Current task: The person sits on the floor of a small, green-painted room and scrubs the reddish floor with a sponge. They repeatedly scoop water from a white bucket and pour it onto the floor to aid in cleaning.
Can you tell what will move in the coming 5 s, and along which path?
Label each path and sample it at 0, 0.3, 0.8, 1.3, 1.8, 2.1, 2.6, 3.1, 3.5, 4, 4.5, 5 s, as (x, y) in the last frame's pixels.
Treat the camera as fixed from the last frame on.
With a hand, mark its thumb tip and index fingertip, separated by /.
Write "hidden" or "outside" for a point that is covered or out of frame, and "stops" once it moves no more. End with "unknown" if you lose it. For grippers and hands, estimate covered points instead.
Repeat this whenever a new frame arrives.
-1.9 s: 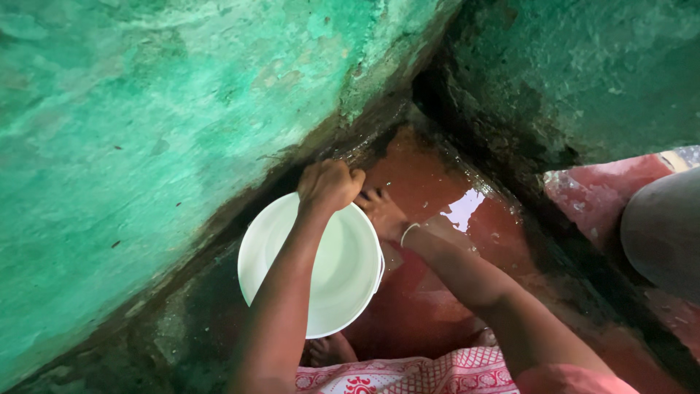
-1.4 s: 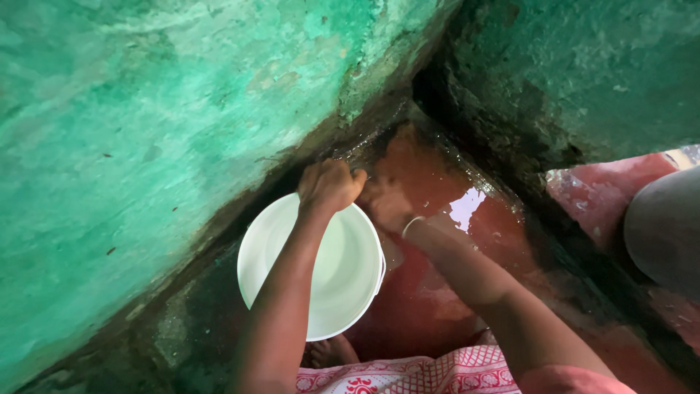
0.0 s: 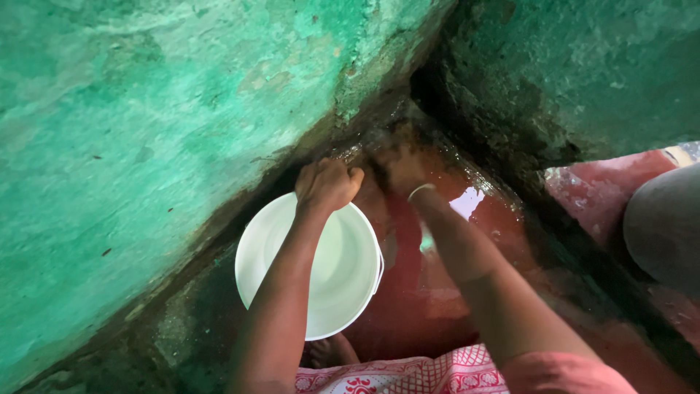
dark grey scrubbing sponge: (384, 143) (380, 157) (407, 142) (424, 135) (405, 140) (382, 212) (397, 181) (455, 171) (410, 219) (382, 202) (422, 251) (433, 211)
right hand: (390, 171)/(376, 150) (390, 191)/(385, 178) (409, 176)/(398, 141) (417, 158)/(408, 128) (402, 169)/(394, 137) (395, 237)/(373, 216) (406, 216)/(388, 183) (472, 204)/(446, 168) (432, 241)/(400, 226) (395, 229)/(374, 204) (456, 272)/(418, 255) (435, 241)/(423, 213)

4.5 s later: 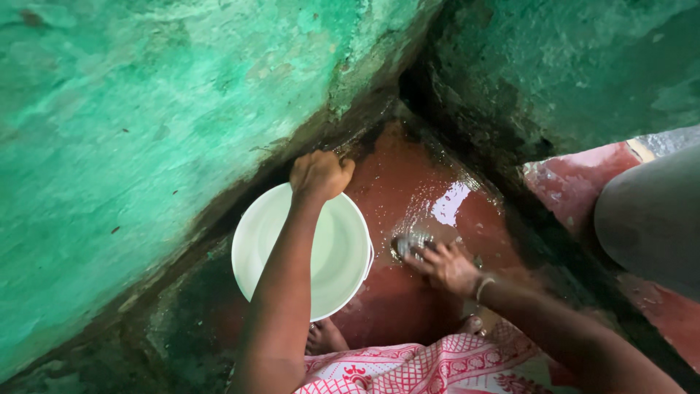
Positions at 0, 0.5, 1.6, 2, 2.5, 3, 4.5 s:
dark grey scrubbing sponge: (411, 248) (422, 210) (470, 191) (393, 224) (380, 245) (421, 203) (400, 181)
left hand: (347, 159)/(331, 172) (345, 160)/(331, 171) (344, 162)/(328, 172) (334, 156)/(328, 162) (341, 189)/(343, 208) (303, 204)/(318, 205) (431, 237)/(434, 245)
right hand: (444, 269)/(407, 252) (424, 239)/(413, 211) (457, 219)/(459, 184) (408, 253)/(394, 228) (382, 275)/(364, 249) (417, 235)/(414, 197) (384, 216)/(393, 184)

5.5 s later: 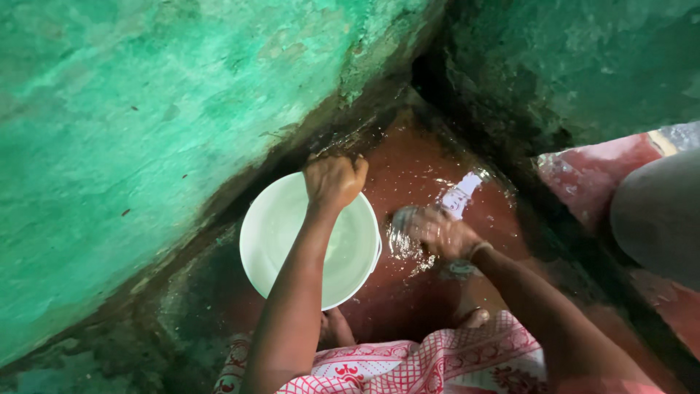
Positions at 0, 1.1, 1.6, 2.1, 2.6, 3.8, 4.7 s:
white plastic bucket: (311, 242) (302, 238) (290, 248) (284, 250) (264, 271) (195, 310) (207, 344)
dark grey scrubbing sponge: (410, 221) (398, 237) (421, 157) (431, 151) (393, 223) (274, 320) (235, 345)
left hand: (358, 156)/(344, 175) (364, 161)/(350, 179) (299, 185)/(285, 172) (264, 197)/(256, 183) (259, 201)/(255, 191) (249, 206)/(246, 191) (233, 291)/(225, 323)
right hand: (425, 244)/(403, 229) (415, 208)/(380, 218) (410, 190)/(416, 153) (424, 179)/(425, 141) (396, 233)/(379, 218) (300, 318)/(279, 310) (226, 279)/(233, 284)

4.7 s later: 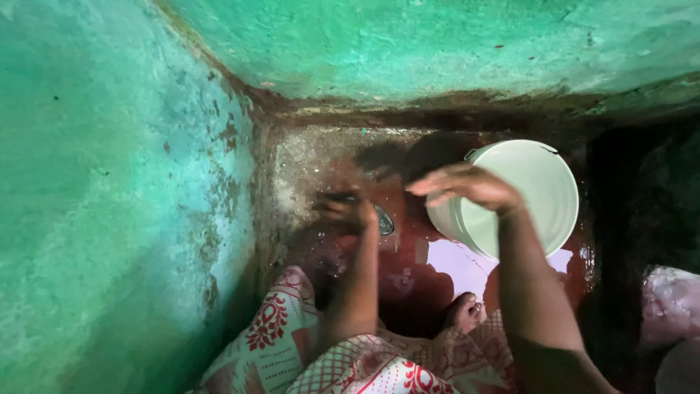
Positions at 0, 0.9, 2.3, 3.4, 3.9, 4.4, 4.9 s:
dark grey scrubbing sponge: (377, 219) (333, 182) (341, 144) (356, 180) (315, 193) (462, 205) (432, 191)
left hand: (358, 181)/(324, 193) (352, 176)/(321, 167) (377, 157)/(359, 138) (367, 183)/(360, 187) (334, 194)/(308, 184) (464, 225)/(458, 202) (461, 217)/(454, 187)
right hand: (435, 176)/(422, 182) (388, 215)/(372, 203) (519, 181)/(509, 180) (510, 287)/(506, 265) (556, 341)/(556, 317) (554, 248)/(539, 250) (484, 244)/(462, 240)

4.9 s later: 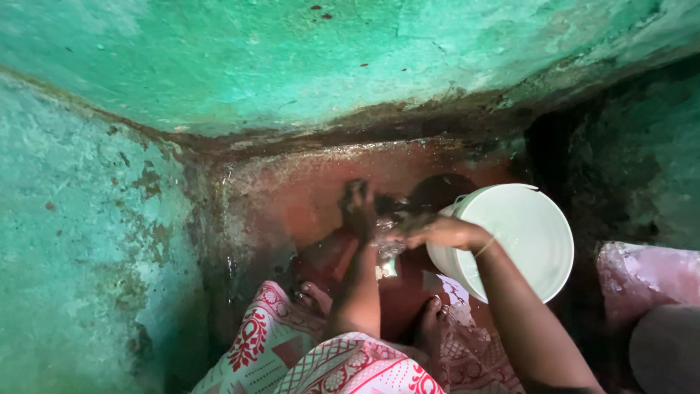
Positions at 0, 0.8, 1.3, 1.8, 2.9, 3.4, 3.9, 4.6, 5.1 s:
dark grey scrubbing sponge: (357, 195) (377, 186) (370, 167) (300, 171) (296, 180) (398, 205) (363, 191) (393, 192) (313, 164)
left hand: (403, 209)/(388, 182) (404, 195)/(396, 171) (385, 177)/(376, 159) (313, 179)/(301, 168) (301, 191)/(291, 180) (399, 222)/(407, 204) (368, 197)/(355, 192) (396, 208)/(394, 200) (333, 174)/(314, 156)
right hand: (417, 234)/(398, 235) (495, 167)/(490, 166) (497, 167)/(493, 168) (496, 169)/(493, 170) (494, 165)/(492, 165) (492, 168)/(491, 170) stops

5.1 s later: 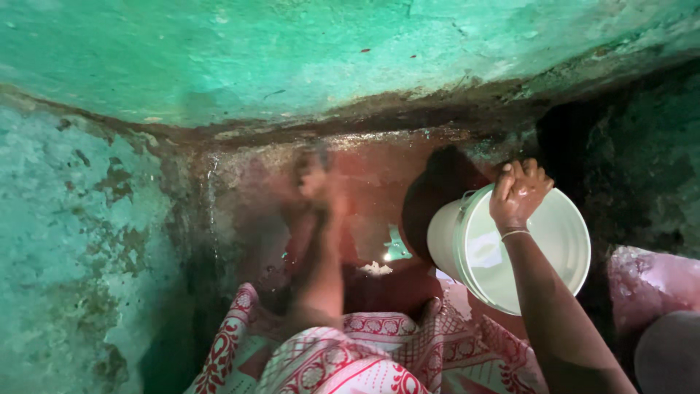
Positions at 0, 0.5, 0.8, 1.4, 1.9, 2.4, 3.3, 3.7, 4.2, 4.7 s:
white plastic bucket: (514, 247) (513, 245) (514, 247) (513, 249) (517, 255) (558, 315) (560, 339) (560, 339) (541, 343) (538, 340)
dark grey scrubbing sponge: (316, 158) (242, 172) (394, 166) (385, 163) (310, 169) (323, 155) (426, 259) (439, 249) (434, 249) (461, 220)
left hand: (337, 168)/(318, 148) (291, 171)/(273, 154) (395, 179)/(405, 156) (390, 186)/(394, 162) (336, 185)/(313, 166) (359, 175)/(349, 156) (421, 292)/(444, 287) (422, 268)/(459, 261) (422, 263)/(449, 266) (445, 238)/(469, 230)
right hand: (507, 169)/(506, 173) (512, 169)/(509, 171) (512, 170)/(510, 173) (509, 172)/(507, 175) (506, 181)/(510, 186) (605, 251)/(607, 257) (521, 288)/(509, 294) (513, 309)/(494, 290) (527, 287)/(552, 293) (520, 284)/(546, 281)

